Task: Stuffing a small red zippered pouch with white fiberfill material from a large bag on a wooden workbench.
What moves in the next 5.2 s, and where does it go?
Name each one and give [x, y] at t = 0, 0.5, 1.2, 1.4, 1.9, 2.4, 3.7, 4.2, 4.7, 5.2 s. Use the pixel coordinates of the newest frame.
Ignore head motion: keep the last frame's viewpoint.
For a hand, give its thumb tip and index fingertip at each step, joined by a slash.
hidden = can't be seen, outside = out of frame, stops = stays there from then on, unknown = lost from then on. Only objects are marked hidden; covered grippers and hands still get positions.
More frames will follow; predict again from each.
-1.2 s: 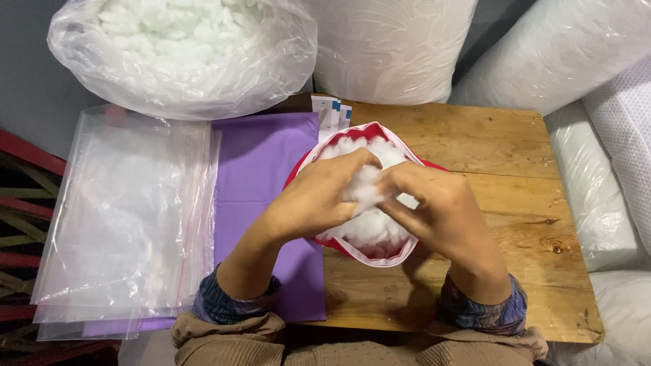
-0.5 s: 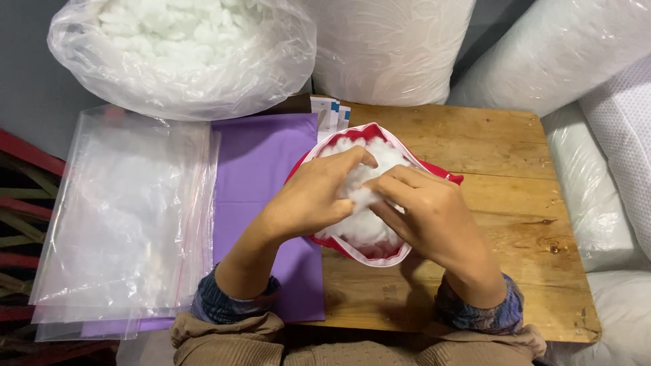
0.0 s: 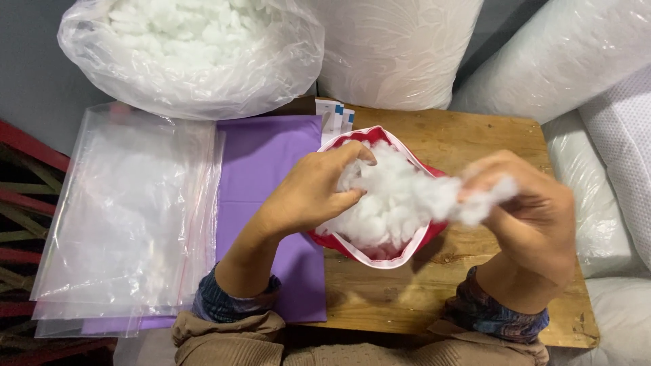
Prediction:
clump of white fiberfill: [397, 189] [384, 185] [378, 177] [389, 177] [366, 198] [380, 183] [377, 184] [387, 182] [374, 186] [382, 178]
left hand: [356, 193]/[370, 167] [362, 196]/[378, 160] [367, 196]/[380, 149] [357, 193]/[376, 149] [371, 204]/[388, 154] [355, 154]/[344, 103] [373, 186]/[374, 160] [365, 186]/[365, 163] [367, 180]/[366, 159] [347, 166]/[339, 138]
right hand: [469, 203]/[462, 196] [408, 192]/[415, 182] [398, 187]/[400, 183] [445, 176]/[449, 169] [385, 214]/[380, 208] [440, 219]/[446, 192] [403, 194]/[393, 188] [430, 192]/[434, 183] [405, 212]/[386, 173] [432, 190]/[430, 173]

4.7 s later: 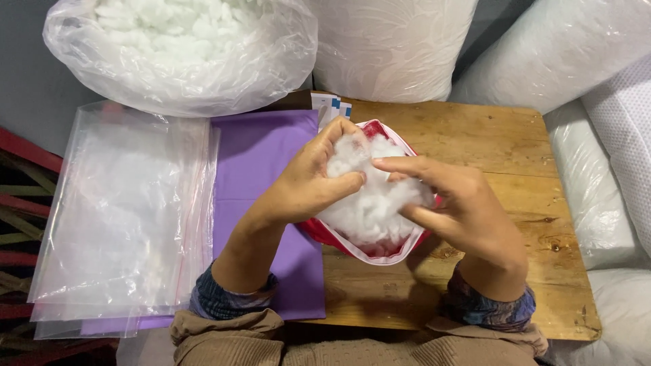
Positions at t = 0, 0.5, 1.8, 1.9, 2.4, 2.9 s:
clump of white fiberfill: [370, 181] [378, 173] [357, 166] [360, 164] [368, 160] [368, 185]
left hand: [362, 176]/[361, 154] [341, 161]/[333, 133] [364, 138]/[365, 124] [370, 143]/[373, 127] [365, 175]/[380, 133] [359, 205]/[393, 129]
right hand: [402, 207]/[382, 168] [429, 185]/[428, 167] [360, 199]/[364, 172] [378, 173]/[373, 163] [439, 169]/[439, 150] [387, 176]/[380, 165]

